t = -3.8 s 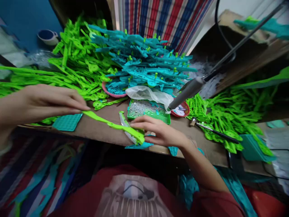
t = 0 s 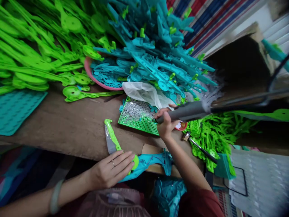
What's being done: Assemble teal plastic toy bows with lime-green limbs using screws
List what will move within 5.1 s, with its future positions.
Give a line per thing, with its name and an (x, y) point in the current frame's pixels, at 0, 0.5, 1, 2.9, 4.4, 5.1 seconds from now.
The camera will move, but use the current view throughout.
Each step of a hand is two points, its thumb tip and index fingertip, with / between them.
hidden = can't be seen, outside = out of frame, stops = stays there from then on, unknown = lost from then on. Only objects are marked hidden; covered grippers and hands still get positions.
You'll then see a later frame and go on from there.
gray electric screwdriver: (183, 113) (126, 102) (199, 111) (194, 116) hidden (206, 125)
left hand: (123, 171)/(134, 163) (126, 171)/(133, 164) (123, 170)/(134, 163) (123, 170)/(134, 164) (131, 179)/(139, 164) (144, 129)/(143, 121)
right hand: (166, 111)/(172, 105) (103, 109)/(111, 99) (148, 109)/(146, 105) (166, 113)/(169, 105) outside/(176, 182) (180, 118)/(185, 113)

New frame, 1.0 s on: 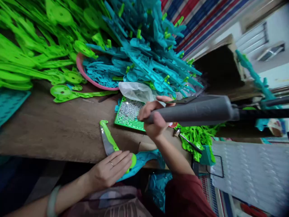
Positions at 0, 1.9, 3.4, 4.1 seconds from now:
lime-green limb cover with round end: (115, 146) (116, 148) (116, 145) (119, 152)
gray electric screwdriver: (192, 112) (186, 116) (207, 209) (196, 123)
left hand: (122, 171)/(133, 163) (123, 171)/(132, 164) (132, 178)/(139, 163) (140, 129)/(138, 122)
right hand: (147, 111)/(144, 107) (162, 114)/(164, 106) (178, 212)/(178, 173) (174, 118)/(178, 113)

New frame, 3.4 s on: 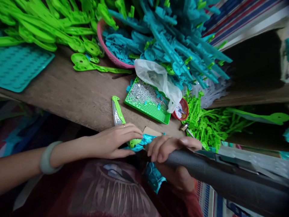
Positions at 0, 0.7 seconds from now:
lime-green limb cover with round end: (123, 121) (125, 128)
gray electric screwdriver: (221, 175) (212, 109)
left hand: (135, 150)/(144, 139) (148, 112)/(148, 105)
right hand: (182, 177)/(189, 144) (190, 102)/(195, 98)

